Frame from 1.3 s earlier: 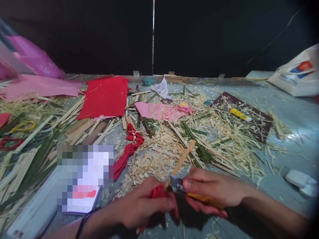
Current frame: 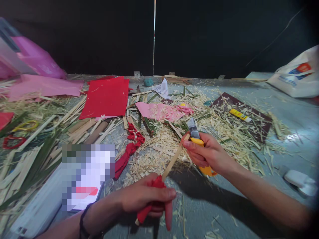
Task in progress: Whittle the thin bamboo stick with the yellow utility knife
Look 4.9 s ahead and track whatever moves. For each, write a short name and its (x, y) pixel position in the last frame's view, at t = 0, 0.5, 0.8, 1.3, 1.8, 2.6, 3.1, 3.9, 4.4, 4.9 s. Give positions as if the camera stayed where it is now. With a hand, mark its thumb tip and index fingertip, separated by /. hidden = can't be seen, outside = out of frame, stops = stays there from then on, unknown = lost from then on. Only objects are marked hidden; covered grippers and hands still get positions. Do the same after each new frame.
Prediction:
yellow utility knife: (199, 146) (190, 194) (193, 190) (228, 154) (202, 148) (197, 187) (217, 163) (218, 171) (209, 162) (209, 152)
smooth tan bamboo stick: (166, 174) (166, 167) (166, 166) (164, 171) (169, 171) (171, 182) (172, 178) (172, 179) (167, 183) (171, 175)
red cloth piece: (155, 193) (159, 180) (160, 177) (156, 187) (160, 184) (157, 196) (162, 191) (160, 194) (155, 195) (162, 189)
left hand: (179, 191)/(160, 217) (157, 182)/(158, 189) (156, 180)/(157, 183) (175, 180)/(171, 212) (174, 182)/(164, 197) (179, 208)/(167, 237) (182, 193)/(178, 217) (181, 198)/(177, 231) (180, 206)/outside (181, 191)/(177, 208)
right hand: (183, 142)/(187, 148) (166, 179)/(180, 203) (170, 179)/(186, 198) (215, 134)/(218, 152) (186, 138)/(191, 148) (188, 169)/(200, 189) (207, 149)/(208, 170) (204, 155)/(218, 181) (203, 146)/(214, 170) (193, 148)/(192, 150)

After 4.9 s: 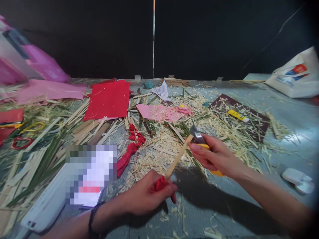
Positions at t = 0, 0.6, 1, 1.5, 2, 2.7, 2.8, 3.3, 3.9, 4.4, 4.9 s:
yellow utility knife: (204, 149) (199, 137) (192, 152) (188, 155) (194, 144) (178, 162) (178, 160) (180, 173) (184, 173) (177, 178) (181, 175)
smooth tan bamboo stick: (170, 172) (161, 163) (158, 161) (160, 164) (164, 169) (143, 198) (144, 198) (147, 197) (145, 196) (145, 198) (145, 199)
red cloth piece: (161, 185) (154, 179) (154, 178) (155, 178) (160, 182) (154, 175) (154, 176) (155, 174) (152, 172) stops
left hand: (179, 186)/(176, 204) (170, 172)/(174, 197) (168, 170)/(172, 192) (170, 173)/(171, 191) (173, 181)/(172, 196) (168, 168)/(171, 190) (169, 166)/(171, 190) (172, 173)/(165, 192) (169, 169)/(160, 180) (168, 165)/(163, 187) (170, 174)/(160, 187)
right hand: (189, 146)/(189, 148) (182, 133)/(185, 143) (179, 155)/(187, 161) (183, 157)/(189, 164) (181, 144)/(174, 134) (169, 165)/(164, 163) (170, 161)/(168, 165) (167, 170)/(186, 181) (163, 170)/(175, 176) (160, 162)/(171, 179) (163, 172)/(175, 178)

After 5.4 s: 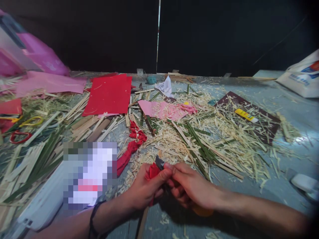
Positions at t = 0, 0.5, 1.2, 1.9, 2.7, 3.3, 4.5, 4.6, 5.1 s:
yellow utility knife: (180, 185) (183, 171) (187, 179) (187, 177) (185, 183) (187, 178) (186, 179) (185, 178) (185, 175)
red cloth piece: (153, 173) (153, 173) (158, 177) stops
left hand: (170, 169)/(164, 192) (168, 163)/(162, 182) (178, 181)/(170, 192) (176, 176)/(163, 194) (173, 174)/(160, 194) (173, 175)/(160, 196) (176, 176)/(162, 195) (175, 172)/(163, 192) (174, 175)/(163, 194)
right hand: (162, 164)/(171, 184) (163, 153)/(174, 172) (162, 171)/(182, 182) (162, 169)/(184, 179) (161, 161)/(179, 184) (163, 165)/(183, 181) (162, 169)/(183, 184) (160, 164)/(179, 182) (161, 162)/(182, 178)

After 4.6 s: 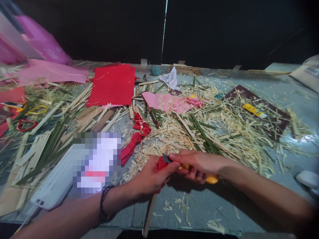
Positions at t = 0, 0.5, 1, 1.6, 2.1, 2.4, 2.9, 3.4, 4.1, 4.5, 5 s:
yellow utility knife: (190, 169) (191, 166) (187, 162) (189, 146) (200, 140) (217, 128) (228, 124) (204, 136) (190, 149) (193, 145) (190, 149)
smooth tan bamboo stick: (155, 191) (155, 189) (157, 186) (159, 184) (165, 174) (173, 162) (177, 161) (167, 172) (158, 190) stops
red cloth piece: (162, 167) (162, 167) (160, 162) (164, 167) (166, 167) (167, 167) (168, 168) (167, 171) stops
left hand: (181, 162)/(167, 181) (180, 165)/(167, 183) (173, 153)/(164, 175) (181, 165)/(166, 184) (182, 165)/(167, 184) (183, 167)/(168, 178) (185, 169)/(166, 182) (183, 169)/(168, 190) (182, 164)/(169, 186) stops
right hand: (165, 154)/(184, 172) (167, 152)/(187, 169) (167, 140)/(180, 161) (169, 150)/(176, 155) (177, 143)/(180, 145) (193, 128)/(192, 131) (201, 123)/(200, 125) (182, 144)/(184, 147) (173, 155)/(176, 157) (177, 150)/(179, 154) (175, 153)/(176, 157)

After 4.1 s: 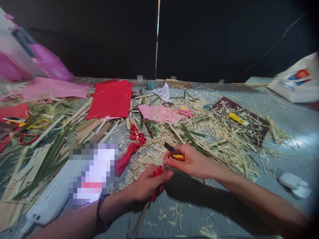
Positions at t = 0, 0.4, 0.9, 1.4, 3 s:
yellow utility knife: (179, 157) (182, 153) (180, 157) (190, 141) (212, 132)
smooth tan bamboo stick: (151, 197) (151, 196) (151, 198) (161, 177) (178, 142)
red cloth piece: (158, 179) (159, 179) (159, 178) (160, 179) (162, 155)
left hand: (173, 171)/(161, 193) (174, 172)/(162, 193) (174, 171)/(162, 191) (174, 172)/(161, 193) (148, 159)/(162, 149)
right hand: (165, 163)/(168, 165) (168, 158)/(171, 162) (166, 161)/(168, 164) (174, 148)/(176, 151) (189, 134)/(190, 134)

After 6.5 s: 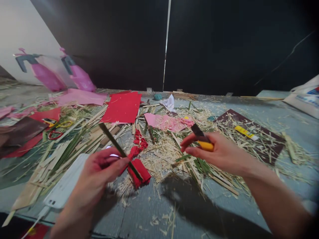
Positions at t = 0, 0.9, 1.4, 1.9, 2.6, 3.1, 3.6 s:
yellow utility knife: (206, 145) (191, 149) (190, 151) (205, 149) (198, 149) (195, 158) (198, 156)
red cloth piece: (139, 173) (141, 172) (130, 170) (148, 168) (150, 169) (146, 194) (146, 193)
rough green-backed bamboo stick: hidden (176, 164) (175, 163) (182, 148) (175, 147) (171, 167) (172, 166)
right hand: (185, 148)/(183, 146) (171, 160)/(175, 160) (170, 160)/(175, 160) (178, 145)/(182, 146) (183, 132)/(191, 141) (177, 145)/(184, 148) (178, 144)/(181, 150)

